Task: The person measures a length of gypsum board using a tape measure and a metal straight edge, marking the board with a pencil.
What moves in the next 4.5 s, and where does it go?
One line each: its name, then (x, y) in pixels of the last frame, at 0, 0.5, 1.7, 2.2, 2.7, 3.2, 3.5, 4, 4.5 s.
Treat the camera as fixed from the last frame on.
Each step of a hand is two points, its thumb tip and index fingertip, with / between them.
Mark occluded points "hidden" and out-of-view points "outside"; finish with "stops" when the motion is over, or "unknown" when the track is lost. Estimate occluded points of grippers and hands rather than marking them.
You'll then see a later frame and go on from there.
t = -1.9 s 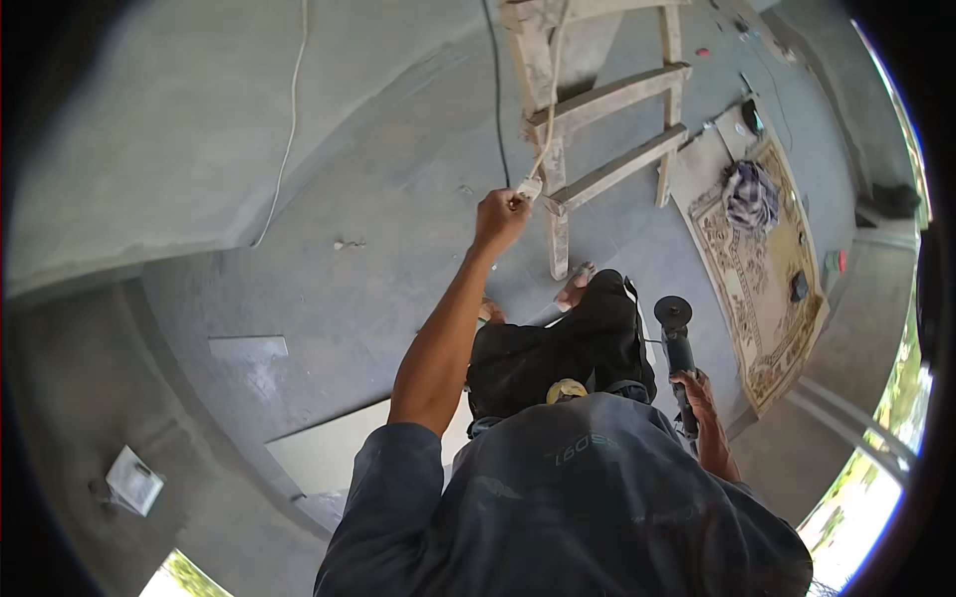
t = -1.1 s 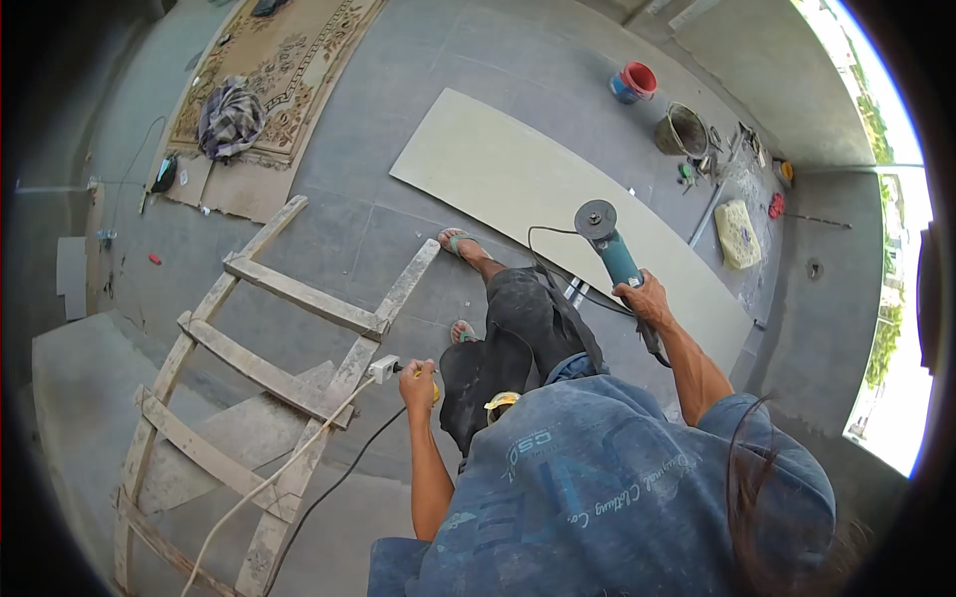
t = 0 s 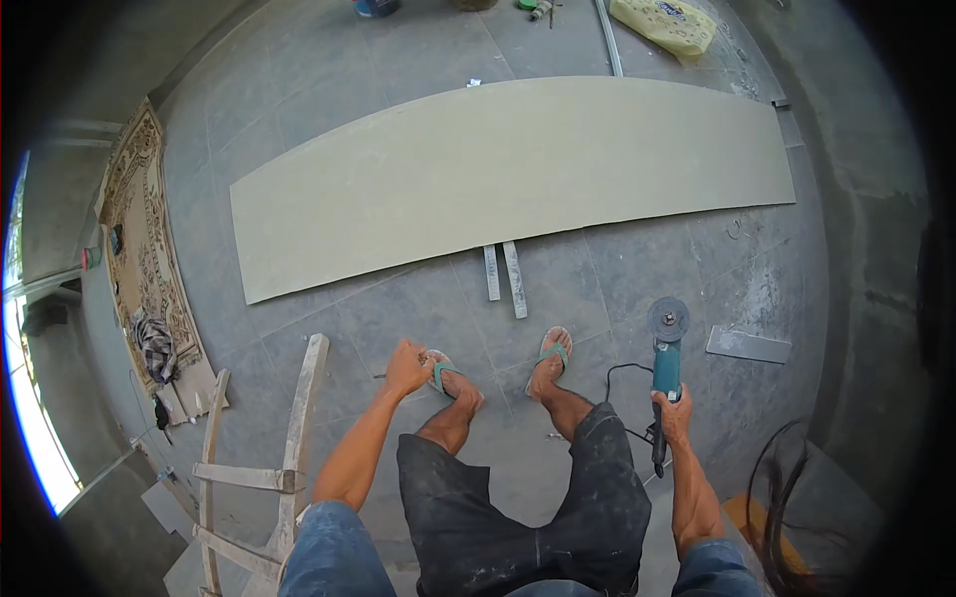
teal angle grinder: (666, 367) (634, 307) (626, 295) (632, 295) (630, 296) (617, 303) stops
yellow tape measure: (423, 360) (425, 314) stops
long gypsum board: (511, 164) (511, 164) (511, 164) (511, 164) (491, 142) (486, 144) (487, 142) (483, 148) (482, 154)
left hand: (430, 360)/(421, 360) (431, 330)/(427, 323) (460, 256)/(452, 264) (454, 237)/(462, 238) (448, 228)/(458, 230) (445, 230)/(453, 229) stops
right hand: (656, 395)/(667, 391) (629, 328)/(633, 325) (628, 306)/(625, 306) (634, 306)/(640, 306) (630, 305)/(637, 306) (601, 297)/(616, 282) (499, 317)/(497, 295) (491, 280)/(485, 259) (495, 297)/(485, 276)

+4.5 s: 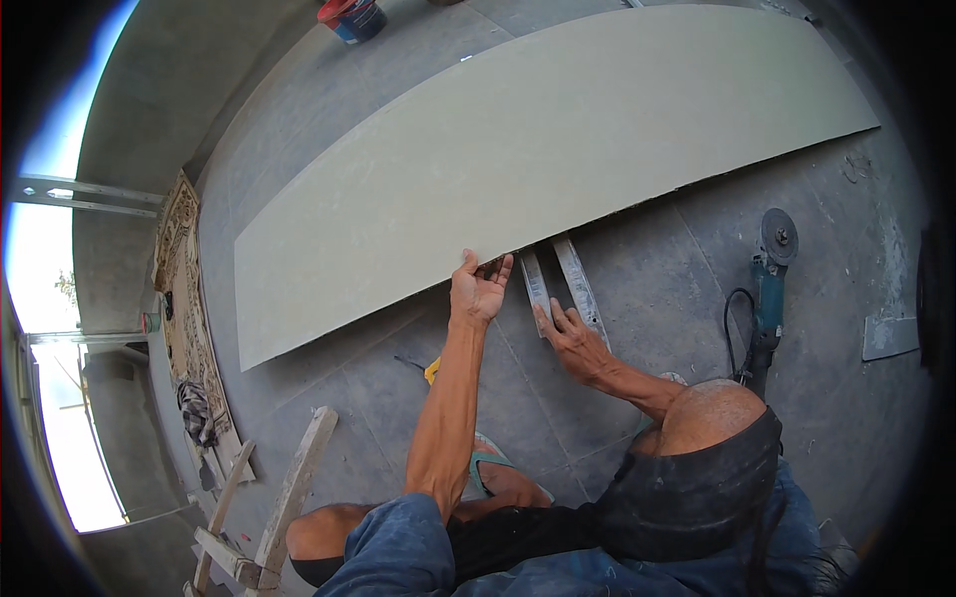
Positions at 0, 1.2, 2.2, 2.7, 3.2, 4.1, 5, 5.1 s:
silver metal bar: (566, 254) (608, 237) (649, 269) (692, 332) (671, 235) (504, 327) stops
left hand: (466, 248)/(479, 248) (473, 247)/(488, 246) (476, 238)/(484, 233) (480, 241)/(488, 238) (495, 249)/(512, 262) (402, 375)/(396, 338) (458, 390)/(436, 354) (456, 391)/(437, 354)
right hand: (563, 338)/(541, 304) (624, 283)/(633, 249) (714, 422)/(724, 398) (733, 468)/(744, 447) (764, 407)/(771, 380) (590, 328)/(575, 300) (528, 387)/(524, 354) (522, 393)/(518, 360)

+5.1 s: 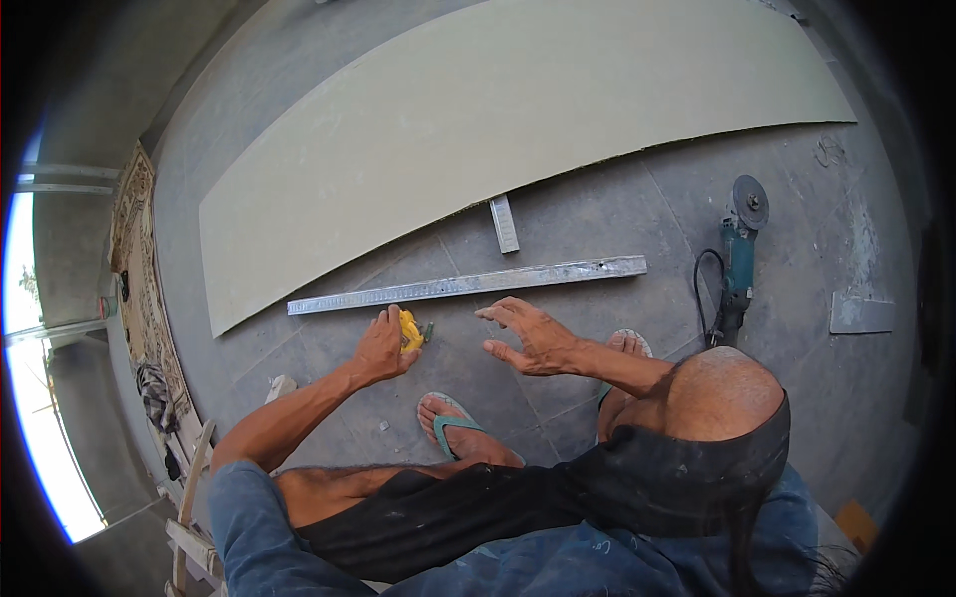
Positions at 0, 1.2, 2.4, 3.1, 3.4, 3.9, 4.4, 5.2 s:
yellow tape measure: (408, 331) (629, 318) (629, 281) (674, 269) stops
left hand: (417, 352)/(397, 313) (311, 302)/(307, 305) (295, 312)/(292, 313) stops
right hand: (489, 349)/(483, 316) (622, 323)/(614, 302) (619, 285)/(616, 275) (670, 279)/(670, 256) stops

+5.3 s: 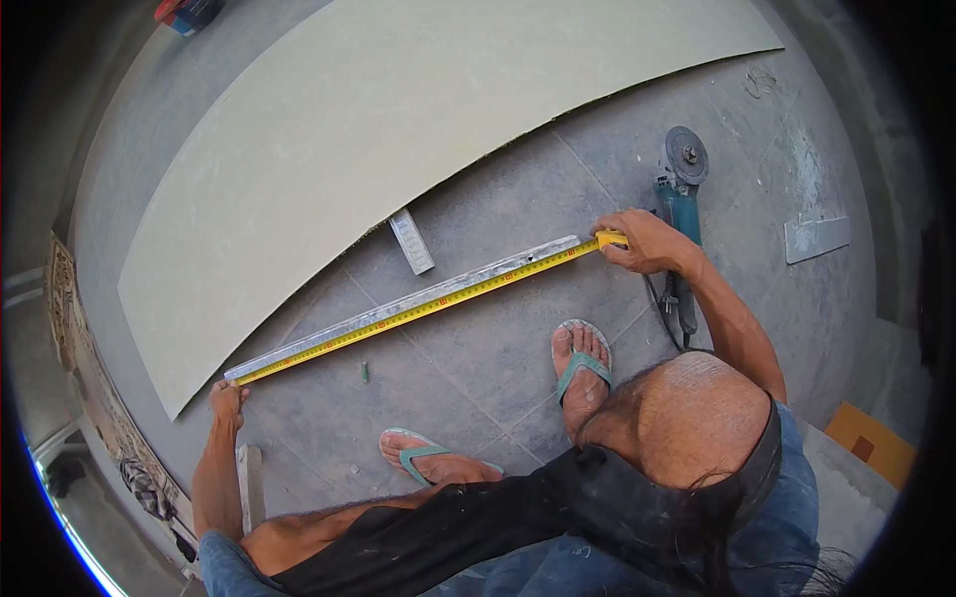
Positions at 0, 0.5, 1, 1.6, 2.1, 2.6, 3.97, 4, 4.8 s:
yellow tape measure: (612, 240) (611, 238) (612, 239) (613, 239) (614, 237) (613, 239) (622, 237) (620, 238) (628, 253)

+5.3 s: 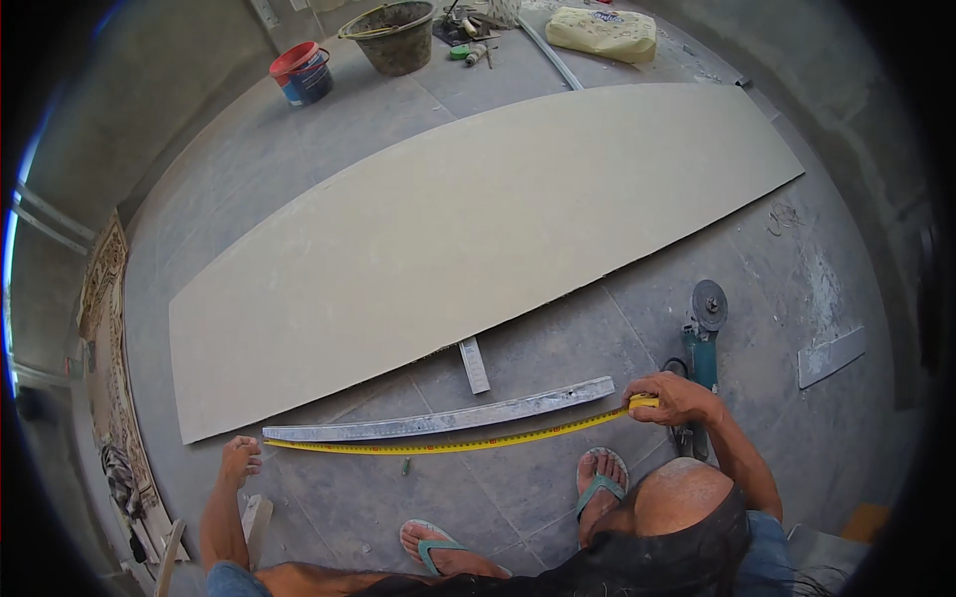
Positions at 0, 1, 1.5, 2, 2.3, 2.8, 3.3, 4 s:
yellow tape measure: (644, 404) (620, 411) (622, 417) (619, 426) stops
left hand: (255, 442)/(254, 444) (237, 436)/(241, 437) (215, 415)/(225, 420) (211, 409)/(225, 418) (211, 402)/(225, 411) (212, 398)/(227, 406) (215, 403)/(231, 403) (206, 402)/(229, 407)
right hand: (636, 417)/(630, 406) (614, 422)/(608, 408) (613, 427)/(606, 412) (609, 437)/(605, 423) stops

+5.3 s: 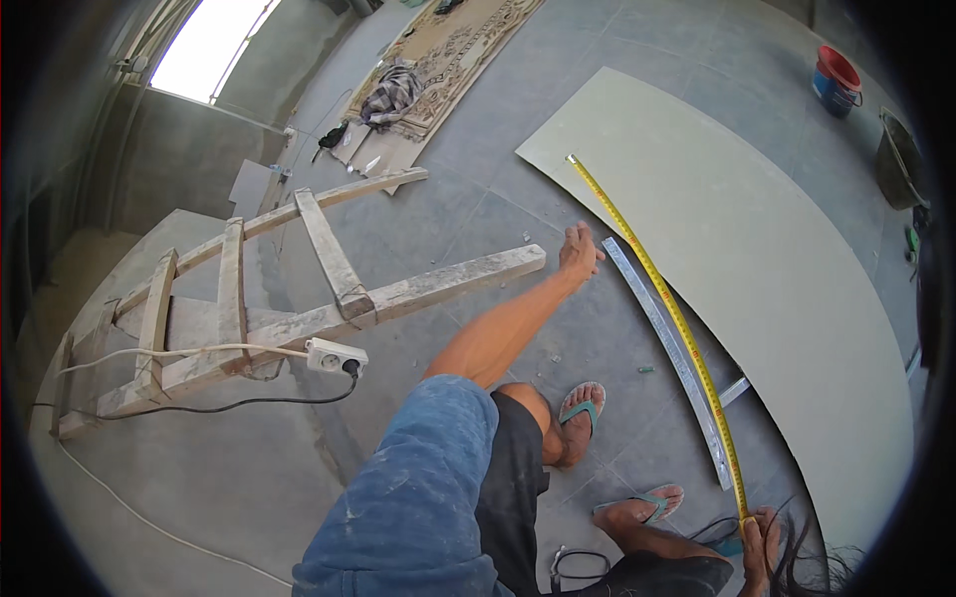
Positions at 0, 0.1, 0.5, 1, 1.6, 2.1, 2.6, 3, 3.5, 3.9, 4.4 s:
yellow tape measure: (751, 527) (770, 531) hidden outside outside (183, 71) (146, 110) (118, 108) (104, 149) (40, 251) hidden
left hand: (582, 220)/(582, 233) (585, 270)/(576, 273) (226, 360)/(209, 335) (94, 400)/(94, 439) (97, 416)/(106, 450) (103, 416)/(100, 441) (122, 416)/(119, 454) unknown

